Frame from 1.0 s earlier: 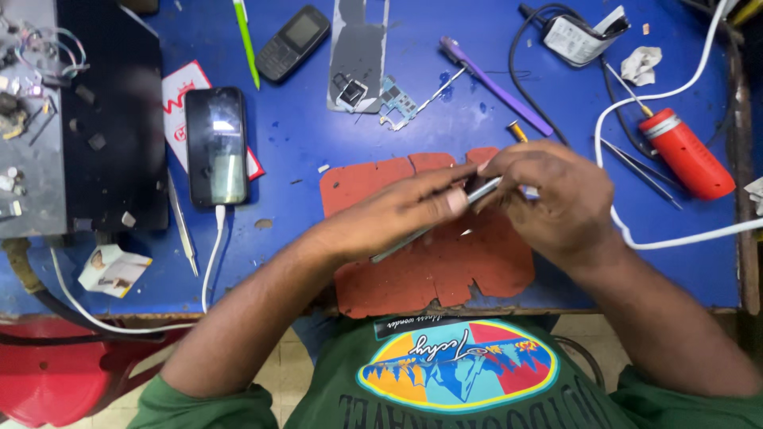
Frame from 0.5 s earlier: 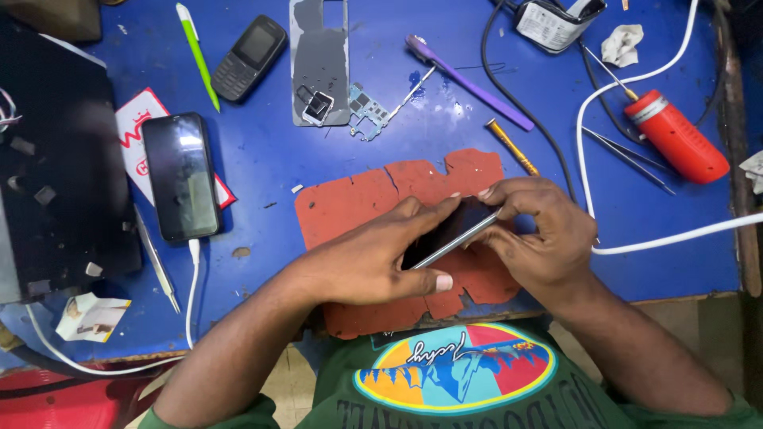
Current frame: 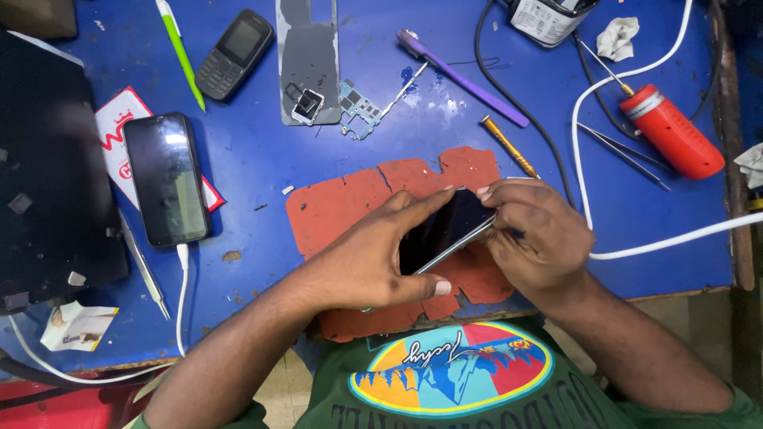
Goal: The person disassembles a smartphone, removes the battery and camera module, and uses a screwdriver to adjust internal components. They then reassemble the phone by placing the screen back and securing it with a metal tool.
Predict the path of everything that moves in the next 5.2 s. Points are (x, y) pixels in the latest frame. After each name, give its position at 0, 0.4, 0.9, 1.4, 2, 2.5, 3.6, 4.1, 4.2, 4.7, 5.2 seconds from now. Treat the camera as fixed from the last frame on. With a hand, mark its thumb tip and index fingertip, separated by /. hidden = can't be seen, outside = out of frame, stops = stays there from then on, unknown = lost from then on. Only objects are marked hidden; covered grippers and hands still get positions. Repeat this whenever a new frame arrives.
black-screen smartphone with silver-blue frame: (434, 241) (419, 244) (413, 241) (409, 235) (388, 188) (400, 198) (426, 228) (434, 200) (430, 152) (367, 177) (372, 185)
left hand: (444, 297)/(451, 186) (442, 289)/(445, 182) (421, 234)/(439, 168) (425, 253)/(427, 155) (417, 222)/(374, 99) (437, 231)/(356, 131) (422, 237)/(426, 194) (418, 223)/(340, 142) (389, 181)/(244, 94) (355, 170)/(296, 124) (381, 183)/(319, 128)
right hand: (484, 222)/(501, 216) (442, 243)/(458, 240) (421, 249)/(427, 254) (385, 298)/(394, 296) (436, 256)/(431, 259) (466, 206)/(501, 132) (466, 220)/(484, 175) (529, 189)/(588, 146) (559, 188)/(630, 158) (460, 224)/(488, 199) (444, 224)/(468, 207)

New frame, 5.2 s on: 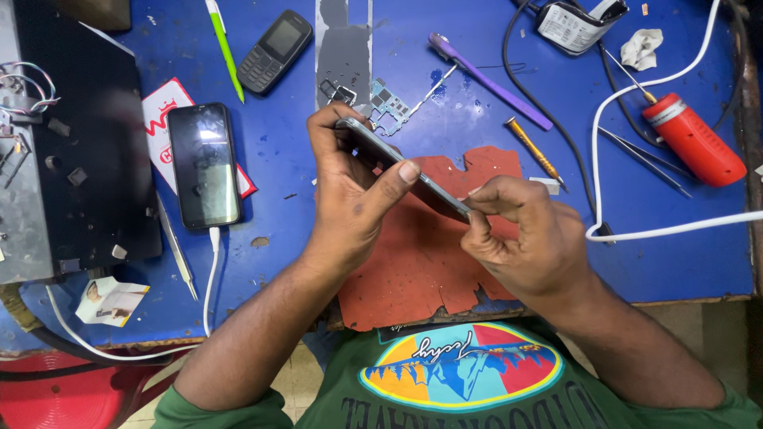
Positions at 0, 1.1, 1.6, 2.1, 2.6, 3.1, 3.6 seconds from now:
black-screen smartphone with silver-blue frame: (403, 170) (405, 168) (402, 181) (401, 195) (393, 193) (402, 196) (411, 199)
left hand: (413, 167)/(358, 118) (425, 183)/(392, 129) (446, 193)/(399, 139) (412, 196)/(394, 150) (424, 205)/(416, 157) (436, 202)/(445, 164) (434, 210)/(450, 177)
right hand: (467, 212)/(492, 193) (434, 177)/(456, 146) (428, 175)/(443, 135) (440, 195)/(461, 149) (431, 198)/(445, 139) (434, 187)/(447, 120) (431, 202)/(447, 117)

